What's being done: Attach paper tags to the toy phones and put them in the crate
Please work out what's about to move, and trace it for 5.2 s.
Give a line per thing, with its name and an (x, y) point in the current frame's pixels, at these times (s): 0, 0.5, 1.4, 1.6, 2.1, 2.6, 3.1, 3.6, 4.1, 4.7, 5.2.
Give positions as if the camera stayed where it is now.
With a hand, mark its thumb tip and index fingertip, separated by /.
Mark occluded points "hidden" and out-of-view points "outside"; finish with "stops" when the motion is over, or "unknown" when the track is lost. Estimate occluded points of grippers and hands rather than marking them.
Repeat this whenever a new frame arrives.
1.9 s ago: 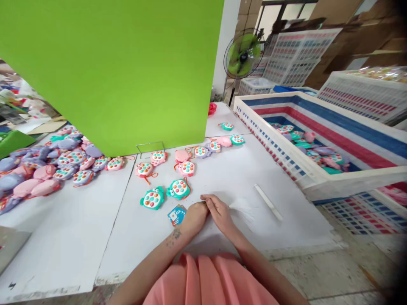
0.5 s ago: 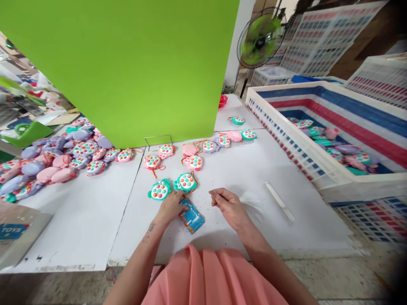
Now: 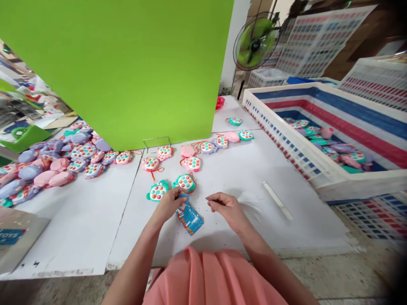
teal toy phone: (184, 183) (184, 183) (184, 183) (184, 183) (184, 183) (189, 181) (227, 205) (230, 202) (220, 191) (213, 193) (219, 197)
blue paper tag: (183, 197) (198, 200) (210, 211) (206, 211) (215, 205) (232, 190) (237, 178) (244, 176) (243, 177) (220, 206) (219, 204)
left hand: (188, 198)/(187, 194) (200, 193)/(201, 192) (208, 206)/(211, 209) (203, 204)/(209, 205) (204, 201)/(209, 198) (192, 184)/(190, 177) (234, 218)/(228, 205) (223, 210)/(219, 215) (211, 192)/(212, 197) (215, 198)/(220, 194) (216, 196)/(228, 190)
right hand: (209, 203)/(207, 200) (208, 202)/(206, 206) (218, 193)/(209, 205) (212, 202)/(209, 210) (220, 211)/(214, 205) (233, 188)/(231, 190) (238, 182)/(233, 181) (243, 181)/(238, 178) (242, 181)/(238, 182) (221, 200)/(222, 205) (217, 194)/(217, 195)

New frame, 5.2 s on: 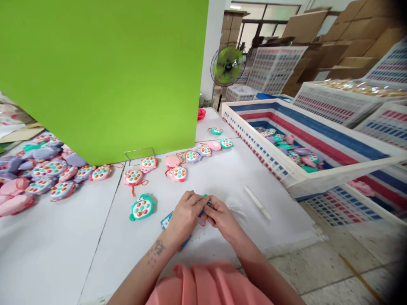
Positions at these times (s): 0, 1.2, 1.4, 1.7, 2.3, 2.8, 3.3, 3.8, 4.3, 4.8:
teal toy phone: (204, 206) (201, 217) (197, 221) (195, 223) (195, 225) (206, 204) (312, 149) hidden hidden hidden
blue paper tag: (205, 213) (199, 208) hidden hidden hidden (212, 190) hidden hidden hidden hidden
bundle of clear plastic fasteners: (235, 208) (235, 208) (235, 208) (235, 208) (235, 208) (235, 208) (235, 208) (204, 210) (217, 204) (217, 204)
left hand: (201, 206)/(212, 198) (199, 207)/(196, 204) (195, 206)/(194, 205) (193, 206)/(193, 204) (195, 208)/(195, 208) (192, 206)/(195, 198) (209, 230)/(212, 208) (193, 211)/(198, 206) (179, 205)/(178, 204) (177, 205)/(175, 205)
right hand: (202, 204)/(203, 205) (203, 204)/(199, 205) (201, 205)/(197, 206) (201, 205)/(197, 208) (200, 208)/(198, 214) (224, 181)/(219, 180) unknown

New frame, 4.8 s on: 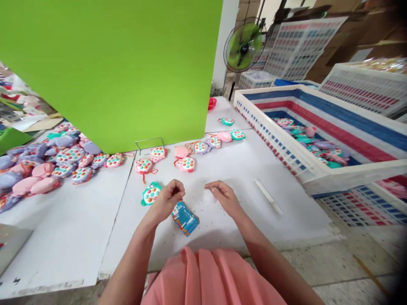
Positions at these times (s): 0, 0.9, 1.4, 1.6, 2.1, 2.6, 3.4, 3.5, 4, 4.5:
teal toy phone: (151, 194) (151, 194) (151, 194) (151, 194) (151, 194) (151, 194) (153, 194) (155, 194) (204, 197) (211, 202)
blue paper tag: hidden (179, 208) (185, 197) (189, 196) (200, 200) (201, 202) (204, 199) (204, 197) (214, 177) (221, 176)
left hand: (185, 193)/(183, 193) (179, 211)/(178, 202) (187, 196)/(186, 197) (191, 194)/(193, 195) (199, 200)/(201, 194) (199, 201)/(199, 201) (158, 190)/(145, 184) (159, 191)/(146, 186) (207, 196)/(199, 187) (204, 194)/(205, 198)
right hand: (211, 189)/(207, 189) (210, 188)/(212, 185) (203, 198)/(203, 198) (201, 200)/(200, 201) (204, 199)/(203, 203) (202, 197)/(203, 198) (204, 195)/(205, 200) (205, 193)/(206, 198) (216, 177)/(215, 178) (222, 177)/(221, 177)

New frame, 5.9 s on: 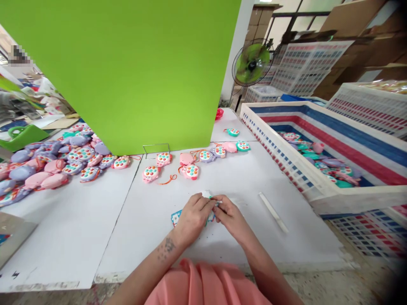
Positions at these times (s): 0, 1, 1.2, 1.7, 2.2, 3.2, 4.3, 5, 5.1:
teal toy phone: (209, 204) (209, 201) (209, 200) (205, 222) (208, 219) (209, 218) (209, 218) (212, 226) (220, 221)
blue paper tag: (212, 214) hidden hidden (210, 221) (209, 224) (208, 222) (208, 224) (205, 228) (213, 218)
left hand: (210, 209)/(217, 202) (222, 223)/(225, 227) (214, 212)/(214, 214) (208, 209)/(209, 209) (208, 211)/(210, 210) (208, 212)/(209, 211) (207, 213)/(210, 213) (209, 216)/(211, 217) (207, 212)/(209, 208)
right hand: (212, 206)/(212, 203) (214, 209)/(211, 210) (217, 207)/(213, 207) (215, 211)/(211, 215) (215, 213)/(211, 216) (217, 213)/(212, 217) (216, 216)/(212, 219) (215, 217)/(213, 224) (221, 209)/(220, 217)

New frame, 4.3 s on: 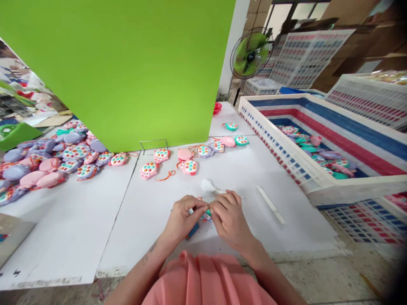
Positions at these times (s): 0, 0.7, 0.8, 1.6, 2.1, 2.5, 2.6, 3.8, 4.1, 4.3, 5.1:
teal toy phone: (207, 213) (211, 220) (218, 215) (322, 150) hidden hidden hidden hidden hidden hidden hidden
blue paper tag: hidden hidden hidden hidden hidden hidden hidden (180, 211) (186, 198) (189, 199) (197, 204)
bundle of clear plastic fasteners: (213, 187) (213, 187) (213, 187) (213, 187) (202, 196) (217, 196) stops
left hand: (206, 208)/(209, 208) (208, 210)/(210, 211) (206, 206)/(208, 202) (197, 207)/(200, 205) (195, 193)/(195, 193) (186, 190)/(189, 194) (183, 189)/(186, 193) (179, 212)/(179, 205) (189, 198)/(189, 200) (193, 198)/(193, 200) (197, 200)/(198, 198)
right hand: (215, 210)/(210, 213) (214, 211)/(212, 218) (220, 203)/(218, 211) (211, 183)/(213, 172) (201, 198)/(197, 186) (200, 197)/(196, 197) (200, 197)/(196, 196) (202, 199)/(199, 197) (199, 203)/(198, 204) (199, 202)/(198, 204) (199, 202)/(202, 206)

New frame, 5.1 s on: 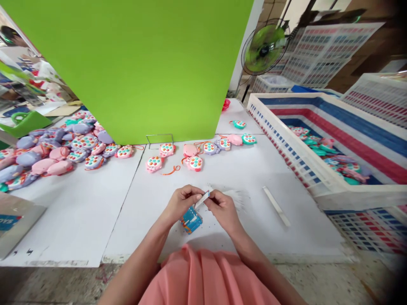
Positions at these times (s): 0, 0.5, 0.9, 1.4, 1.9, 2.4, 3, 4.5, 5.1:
pink toy phone: (154, 164) (154, 164) (154, 164) (154, 164) (155, 163) (203, 186) (214, 196) (212, 191) (210, 201)
blue paper tag: (202, 200) (201, 213) (200, 210) (206, 207) (206, 208) (205, 205) (211, 205) hidden (208, 198)
left hand: (203, 196)/(204, 194) (204, 202)/(205, 203) (202, 198)/(201, 202) (160, 171)/(159, 173) (159, 172)/(159, 173) (192, 179)/(191, 183) (209, 193)/(207, 195) (219, 204)/(223, 206) (206, 191)/(206, 191)
right hand: (204, 198)/(207, 203) (205, 200)/(202, 203) (203, 204)/(204, 209) (208, 203)/(210, 208) (208, 203)/(209, 208) (206, 199)/(208, 204) (209, 197)/(210, 203) (210, 199)/(210, 199) (212, 194)/(208, 194)

